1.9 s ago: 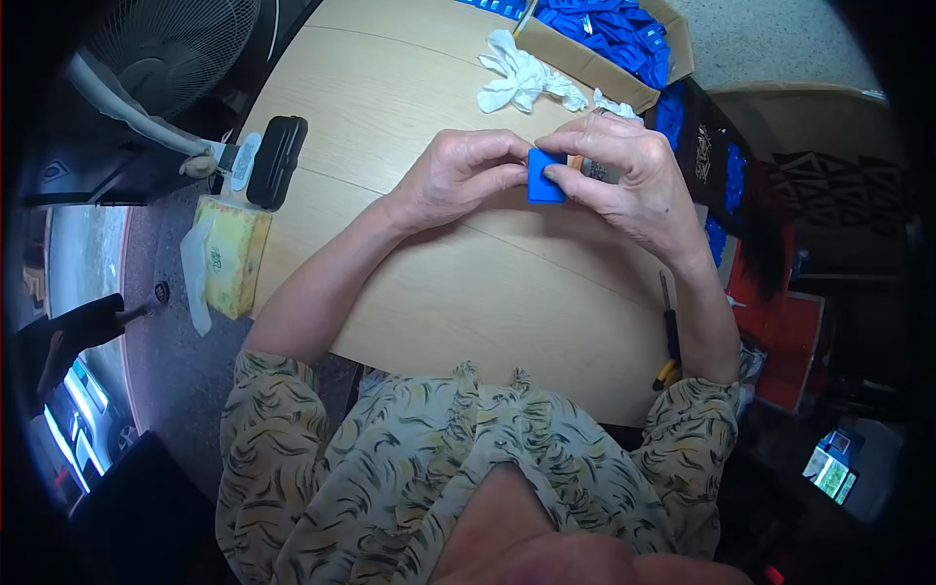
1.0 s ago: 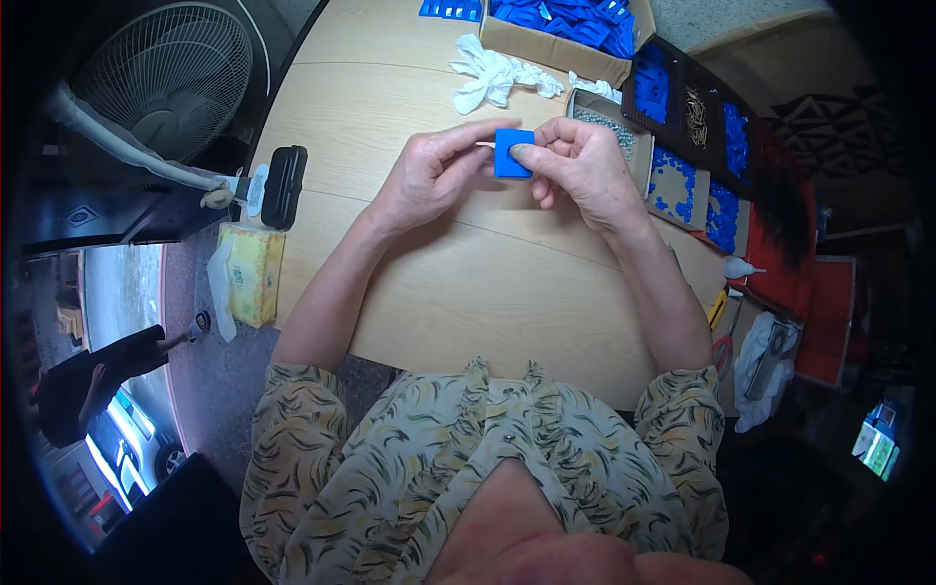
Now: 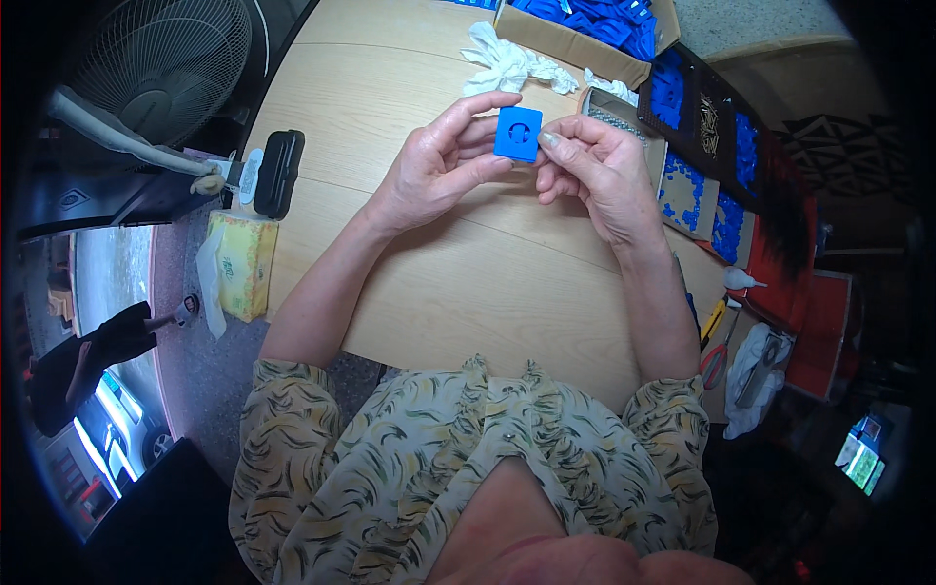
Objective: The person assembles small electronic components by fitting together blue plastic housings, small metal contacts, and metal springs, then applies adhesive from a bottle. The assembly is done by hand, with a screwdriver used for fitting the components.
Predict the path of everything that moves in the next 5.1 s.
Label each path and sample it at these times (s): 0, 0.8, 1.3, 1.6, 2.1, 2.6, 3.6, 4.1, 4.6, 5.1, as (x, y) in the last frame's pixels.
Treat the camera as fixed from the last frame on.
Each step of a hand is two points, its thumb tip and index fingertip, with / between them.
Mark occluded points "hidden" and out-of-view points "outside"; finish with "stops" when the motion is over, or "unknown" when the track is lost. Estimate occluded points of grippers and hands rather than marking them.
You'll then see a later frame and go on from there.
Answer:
blue plastic square housing with stem: (518, 135) (523, 141) (526, 139) (520, 108) (524, 89) (521, 94) (513, 91) (512, 93) (514, 94) (521, 98)
left hand: (506, 161)/(513, 99) (512, 167)/(519, 105) (510, 167)/(523, 108) (505, 132)/(509, 73) (502, 93)/(510, 66) (502, 90)/(513, 69) (495, 85)/(499, 73) (497, 86)/(498, 75) (493, 82)/(497, 75) (503, 99)/(508, 79)
right hand: (550, 137)/(537, 138) (531, 148)/(539, 149) (536, 140)/(542, 140) (531, 112)/(537, 109) (538, 87)/(540, 88) (547, 91)/(539, 90) (543, 87)/(535, 84) (540, 90)/(533, 87) (532, 94)/(531, 88) (538, 100)/(536, 92)

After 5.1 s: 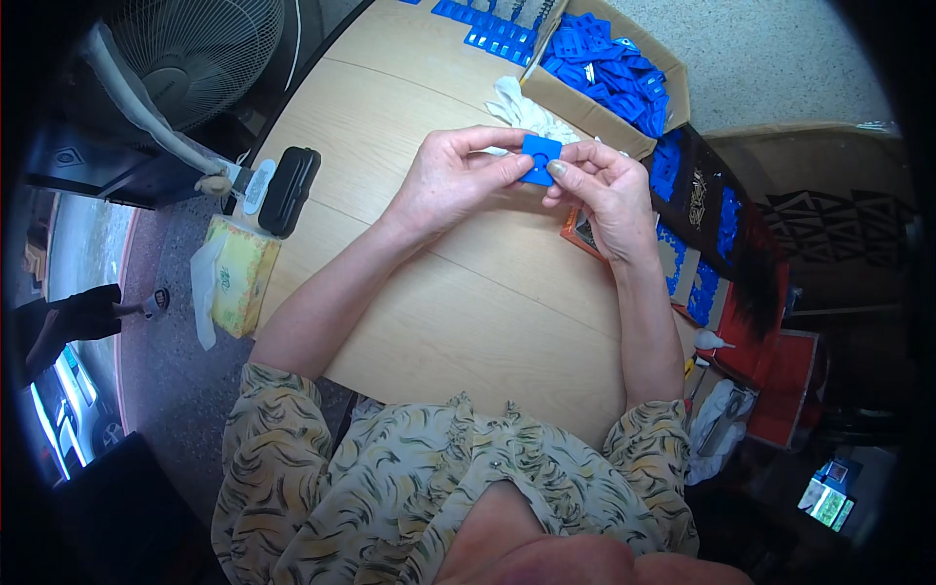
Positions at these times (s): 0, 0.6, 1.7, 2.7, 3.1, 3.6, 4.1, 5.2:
blue plastic square housing with stem: (540, 161) (536, 158) (541, 179) (535, 174) (535, 172) (534, 173) (538, 185) (536, 194)
left hand: (525, 161)/(530, 140) (521, 158)/(527, 137) (527, 178)/(539, 157) (526, 172)/(533, 153) (523, 166)/(529, 151) (521, 169)/(525, 155) (526, 180)/(527, 166) (531, 184)/(534, 174)
right hand: (555, 165)/(554, 157) (552, 165)/(551, 155) (554, 178)/(555, 155) (550, 176)/(550, 152) (567, 172)/(555, 164) (561, 174)/(553, 166) (550, 184)/(548, 161) (551, 188)/(553, 171)

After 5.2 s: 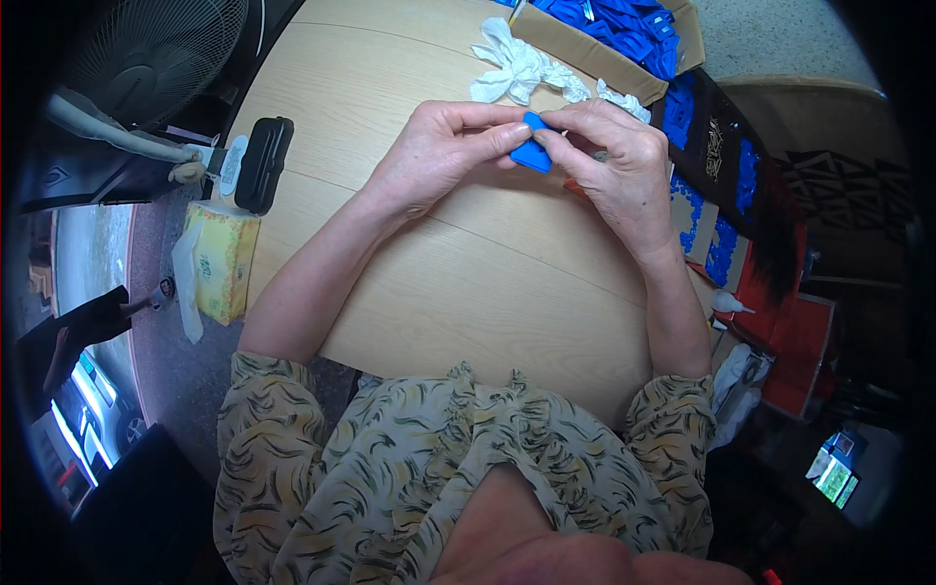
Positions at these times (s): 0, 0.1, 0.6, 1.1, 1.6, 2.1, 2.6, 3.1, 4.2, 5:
left hand: (526, 132)/(530, 121) (525, 130)/(531, 119) (514, 116)/(527, 110) (518, 121)/(529, 112) (517, 123)/(528, 117) (518, 126)/(526, 118) (518, 126)/(527, 116) (523, 137)/(537, 122) (518, 115)/(534, 119) (520, 134)/(528, 115)
right hand: (549, 135)/(551, 116) (549, 134)/(552, 115) (571, 139)/(553, 130) (570, 143)/(560, 133) (569, 144)/(557, 135) (565, 144)/(556, 136) (561, 144)/(558, 134) (563, 154)/(560, 143) (566, 142)/(565, 132) (558, 140)/(554, 135)

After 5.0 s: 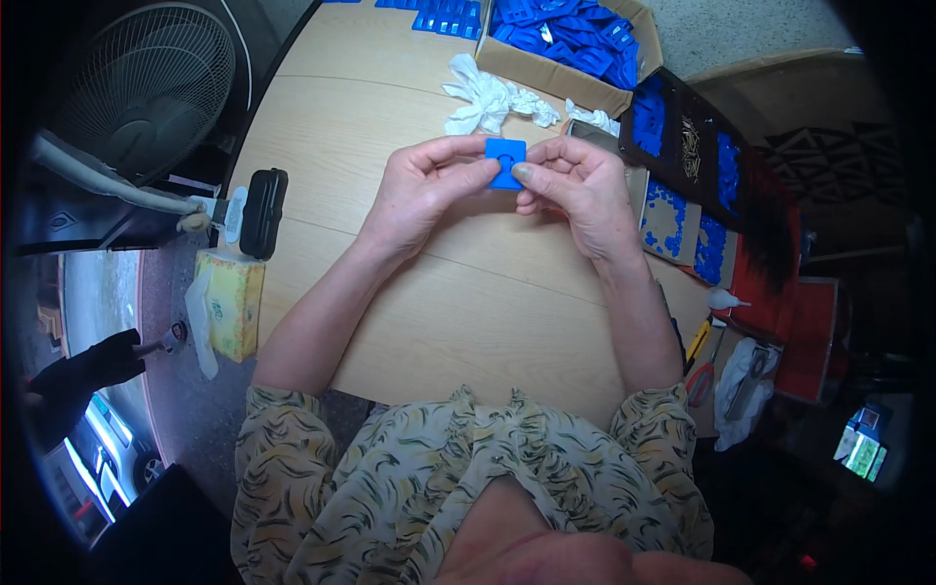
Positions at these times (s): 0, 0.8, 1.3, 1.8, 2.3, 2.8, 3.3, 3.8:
blue plastic square housing with stem: (506, 164) (505, 166) (507, 165) (512, 166) (509, 166) (515, 168) (540, 73) (539, 52)
left hand: (489, 165)/(497, 145) (486, 163)/(497, 147) (489, 166)/(499, 142) (490, 166)/(503, 140) (487, 168)/(500, 141) (493, 173)/(504, 139) (515, 76)/(527, 51) (515, 52)/(521, 31)
right hand: (526, 165)/(523, 160) (524, 167)/(524, 165) (523, 173)/(526, 165) (527, 173)/(532, 162) (528, 170)/(530, 161) (532, 170)/(535, 160) (562, 79)/(564, 72) (560, 54)/(564, 50)

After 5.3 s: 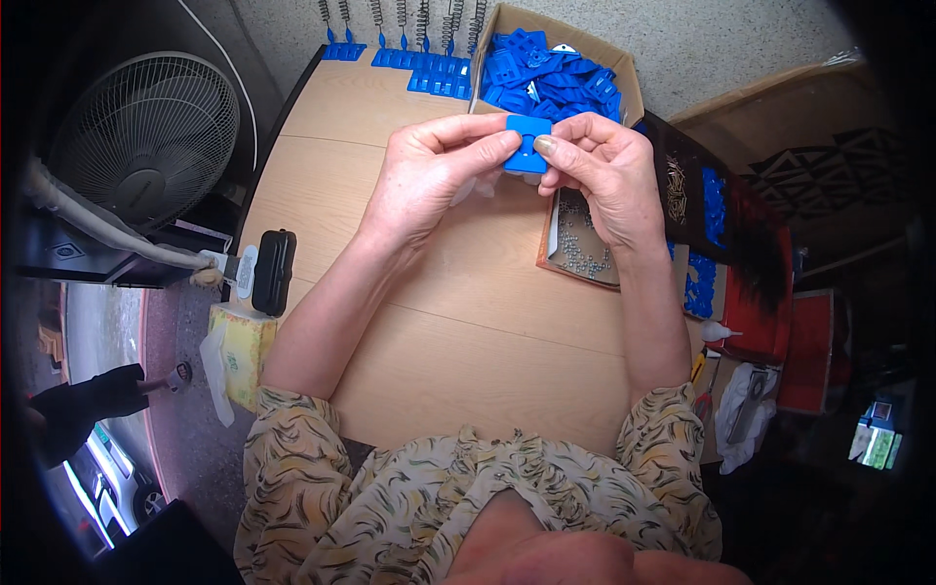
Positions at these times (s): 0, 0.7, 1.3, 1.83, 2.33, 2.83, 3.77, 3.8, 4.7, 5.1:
blue plastic square housing with stem: (526, 145) (523, 145) (529, 151) (528, 157) (532, 158) (541, 159) (552, 165) (554, 166) (546, 307) (528, 301)
left hand: (508, 140)/(509, 124) (509, 139)/(506, 127) (514, 148)/(511, 133) (513, 153)/(513, 138) (516, 153)/(517, 139) (502, 123)/(524, 141) (534, 172)/(540, 153) (535, 177)/(542, 155) (537, 304)/(542, 289) (526, 290)/(526, 282)
right hand: (546, 141)/(549, 141) (540, 143)/(544, 142) (545, 150)/(549, 145) (559, 148)/(548, 150) (547, 158)/(548, 153) (556, 157)/(558, 152) (567, 175)/(575, 162) (568, 180)/(578, 167) (557, 303)/(562, 298) (541, 293)/(539, 291)

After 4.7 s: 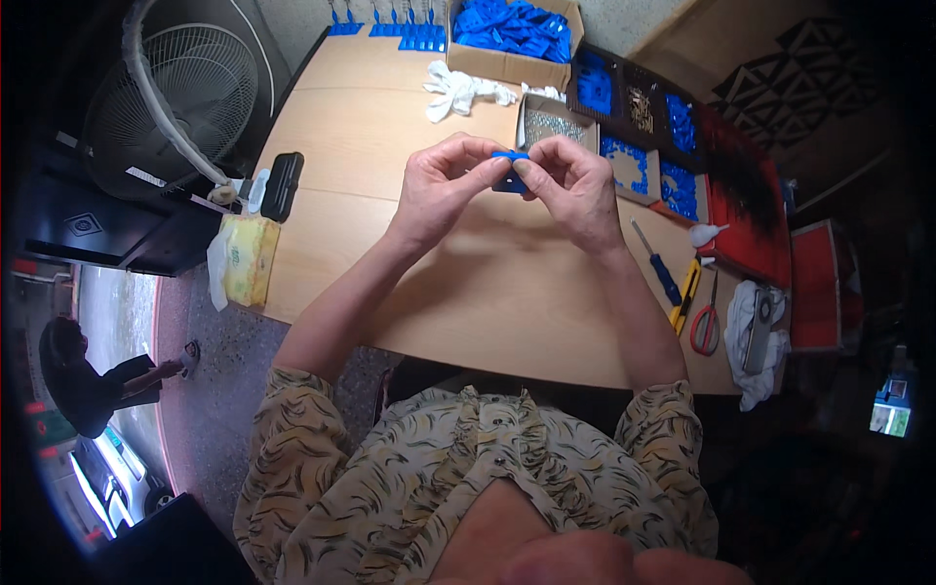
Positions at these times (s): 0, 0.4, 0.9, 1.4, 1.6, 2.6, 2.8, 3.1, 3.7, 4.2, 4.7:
blue plastic square housing with stem: (510, 171) (502, 188) (497, 186) (509, 174) (511, 170) (507, 161) (504, 162) (505, 175) (500, 104) (506, 64) (514, 70)
left hand: (501, 164)/(505, 156) (498, 174)/(500, 174) (494, 171)/(494, 174) (494, 163)/(496, 163) (497, 171)/(499, 165) (495, 172)/(490, 150) (492, 171)/(489, 154) (492, 174)/(493, 158) (486, 102)/(496, 85) (496, 58)/(502, 40) (505, 68)/(504, 43)
right hand: (520, 165)/(526, 167) (512, 177)/(513, 181) (507, 186)/(508, 191) (515, 177)/(517, 180) (522, 170)/(518, 172) (517, 173)/(522, 164) (514, 175)/(521, 165) (519, 171)/(524, 162) (533, 115)/(524, 108) (539, 65)/(527, 69) (530, 71)/(527, 69)

